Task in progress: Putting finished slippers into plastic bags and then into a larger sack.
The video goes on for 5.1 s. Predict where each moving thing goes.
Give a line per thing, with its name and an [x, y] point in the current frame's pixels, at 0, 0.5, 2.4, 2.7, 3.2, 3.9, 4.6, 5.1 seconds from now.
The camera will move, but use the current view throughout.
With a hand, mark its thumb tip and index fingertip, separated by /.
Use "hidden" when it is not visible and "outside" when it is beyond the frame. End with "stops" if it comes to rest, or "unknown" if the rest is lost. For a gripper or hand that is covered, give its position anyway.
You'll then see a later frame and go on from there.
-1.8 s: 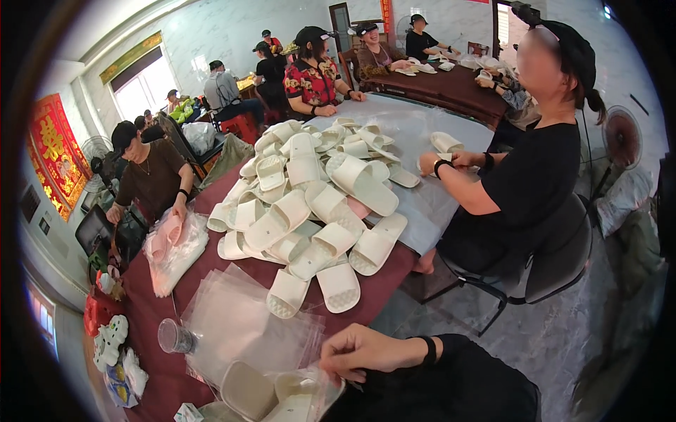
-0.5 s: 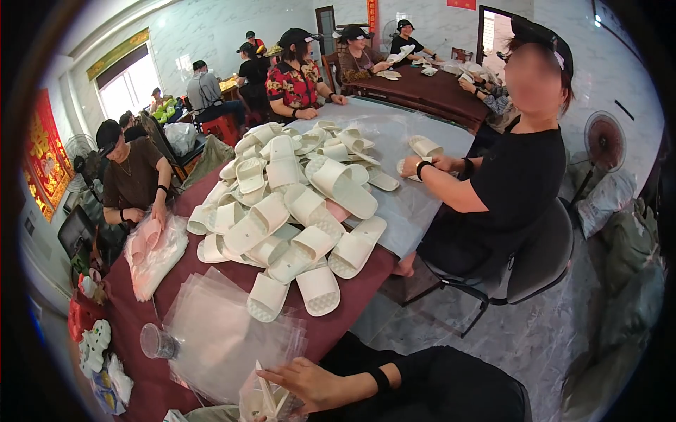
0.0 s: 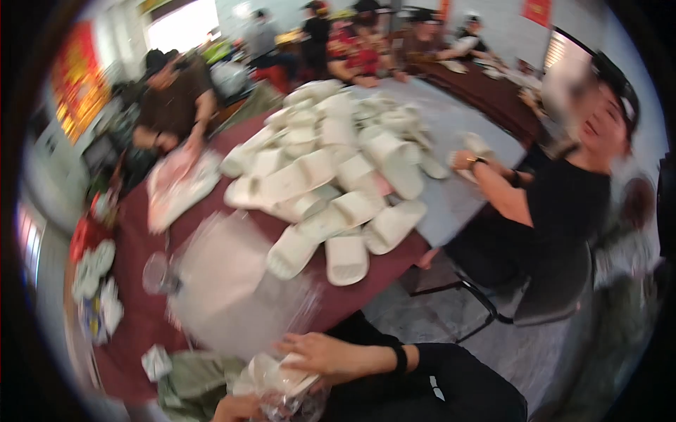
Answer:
bagged pair of white slippers: [277, 386] [300, 334] hidden hidden hidden hidden hidden hidden
white slipper: [340, 216] [340, 216] [340, 216] [340, 216] [334, 218] [326, 185] [284, 291] [236, 336]
white slipper: [394, 226] [394, 226] [394, 226] [394, 226] [394, 226] [384, 213] [268, 337] [288, 314]
left hand: outside [265, 405]/[261, 396] [243, 374]/[235, 363] [274, 343]/[263, 325] [273, 342]/[259, 324] [277, 338]/[263, 321] [288, 351]/[278, 331] [292, 366]/[295, 359]
right hand: [315, 385]/[281, 361] [344, 342]/[329, 327] [271, 352]/[260, 339] [310, 303]/[304, 288] [346, 218]/[363, 198] [356, 178]/[357, 172] [271, 252]/[258, 237] [238, 320]/[212, 289]

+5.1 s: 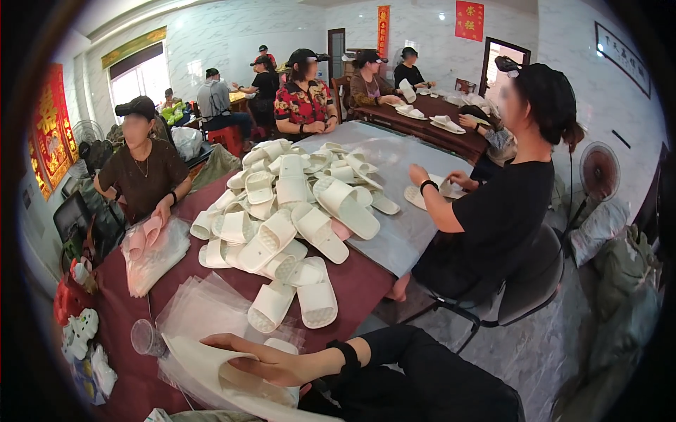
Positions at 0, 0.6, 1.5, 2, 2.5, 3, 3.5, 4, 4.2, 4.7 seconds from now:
white slipper: [232, 380] [237, 385] [310, 309] [287, 325] [264, 310] [270, 352] [263, 355] stops
white slipper: [277, 364] [288, 356] [289, 380] [270, 378] [273, 365] [243, 387] [238, 393] [245, 388] stops
left hand: [293, 412]/[295, 405] [243, 351]/[258, 342] [283, 383]/[268, 371] [260, 376]/[249, 368] [248, 367]/[243, 352] [221, 407]/[232, 386] [238, 398]/[234, 395] [251, 392]/[247, 386] stops
right hand: [231, 364]/[203, 340] [244, 368]/[215, 353] [304, 326]/[276, 331] [293, 322]/[270, 322] [259, 326]/[242, 332] [246, 373]/[222, 350] [266, 372]/[259, 363] [256, 385]/[249, 376] [255, 388]/[250, 378] [246, 387]/[246, 372]

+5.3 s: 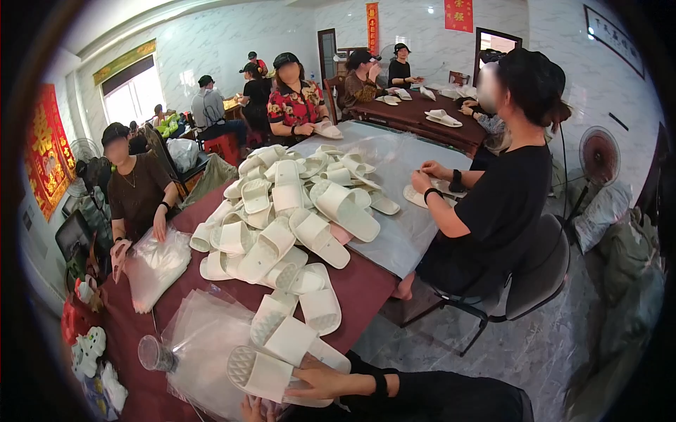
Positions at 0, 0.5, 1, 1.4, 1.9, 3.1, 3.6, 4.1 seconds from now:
white slipper: [299, 343] [307, 354] [305, 359] [304, 362] [305, 364] [309, 376] [305, 360] [292, 366]
white slipper: [277, 378] [293, 392] [293, 398] [293, 400] [296, 403] [314, 410] [300, 397] [282, 399]
left hand: [273, 408]/[260, 397] [278, 409]/[265, 397] [279, 411]/[266, 394] [283, 408]/[272, 391] [276, 401]/[264, 385] [247, 393]/[243, 391] [247, 396]/[242, 390] [247, 395]/[240, 383]
right hand: [289, 393]/[282, 371] [307, 402]/[292, 378] [307, 407]/[292, 385] [308, 410]/[291, 387] [310, 411]/[295, 392] [323, 414]/[316, 401] [307, 400]/[305, 387] [291, 406]/[289, 393]

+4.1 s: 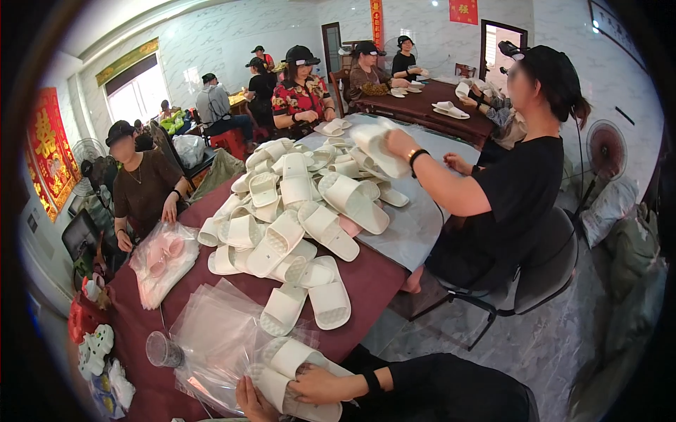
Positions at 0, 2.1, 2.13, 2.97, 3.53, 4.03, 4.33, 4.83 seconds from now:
white slipper: [301, 360] [307, 360] [307, 360] [304, 352] [296, 347] [293, 339] [297, 344] [297, 344]
white slipper: [290, 394] [292, 391] [291, 392] [272, 377] stops
clear plastic bag: [230, 346] [231, 347] [230, 348] [237, 346] [235, 344] [236, 340] [240, 345] [244, 347]
left hand: [256, 389]/[248, 378] [277, 393]/[262, 380] [276, 393]/[262, 380] [298, 395]/[297, 383] [277, 397]/[262, 381] [281, 397]/[261, 379] stops
right hand: [300, 401]/[297, 387] [300, 394]/[299, 385] [300, 395]/[299, 386] [296, 391]/[291, 383] [288, 382]/[287, 369] [284, 374]/[282, 362] [299, 375]/[290, 365] [305, 366]/[299, 356]

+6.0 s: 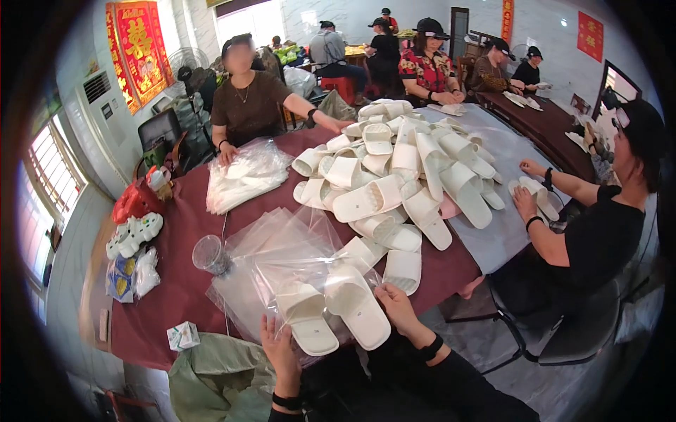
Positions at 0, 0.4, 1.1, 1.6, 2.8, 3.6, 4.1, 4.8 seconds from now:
white slipper: [356, 303] [338, 304] [339, 336] [364, 352] [362, 361] [329, 366] [272, 347] [224, 404]
white slipper: [306, 316] [303, 335] [284, 365] [306, 361] [330, 372] [324, 380] [301, 388] [226, 417]
clear plastic bag: [312, 280] [316, 303] [322, 335] [330, 351] [352, 362] [332, 370] [290, 359] [225, 410]
green woven sack: [220, 380] [220, 380] [220, 380] [220, 380] [220, 380] [220, 380] [209, 404] [224, 404]
left hand: [287, 328]/[267, 315] [263, 326]/[263, 319] [249, 358]/[249, 332] [247, 375]/[249, 348] [289, 384]/[299, 385] [293, 383]/[286, 358] [301, 408]/[267, 391] [314, 418]/[314, 414]
right hand: [377, 288]/[372, 295] [372, 278]/[367, 291] [397, 297]/[386, 316] [411, 325]/[401, 347] [346, 398]/[323, 354] [367, 377]/[356, 366] [356, 347]/[333, 343] [257, 395]/[239, 369]

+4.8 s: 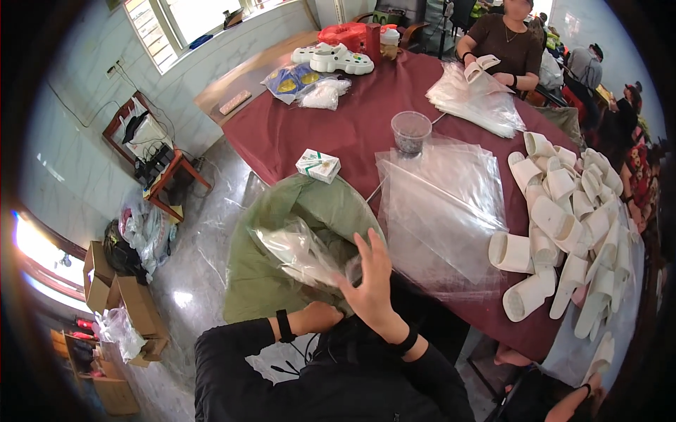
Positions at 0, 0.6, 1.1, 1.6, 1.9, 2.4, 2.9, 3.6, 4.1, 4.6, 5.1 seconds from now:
white slipper: [513, 252] [513, 252] [513, 252] [513, 252] [513, 252] [513, 252] [513, 252] [513, 252] [507, 248] [533, 237] [558, 240]
white slipper: [530, 293] [530, 293] [530, 293] [530, 293] [530, 293] [530, 293] [530, 293] [530, 293] [526, 287] [530, 279] [528, 288]
green woven sack: [296, 245] [324, 235] stops
left hand: [334, 319]/[338, 315] [352, 279]/[366, 276] [407, 267]/[406, 258] [406, 263]/[418, 255] [404, 272]/[419, 267] [408, 276]/[418, 275] [417, 276]/[429, 263] [418, 274]/[432, 254] [419, 278]/[433, 258] [424, 277]/[439, 257] [430, 276]/[442, 255]
right hand: [344, 270]/[361, 237] [403, 276]/[415, 255] [445, 274]/[450, 276] [431, 253]/[448, 237] [441, 232]/[458, 207] [422, 244]/[427, 232] [438, 222]/[453, 199] [507, 264]/[527, 259] [501, 265]/[512, 262] [540, 256]/[536, 255] [556, 269]/[543, 255]

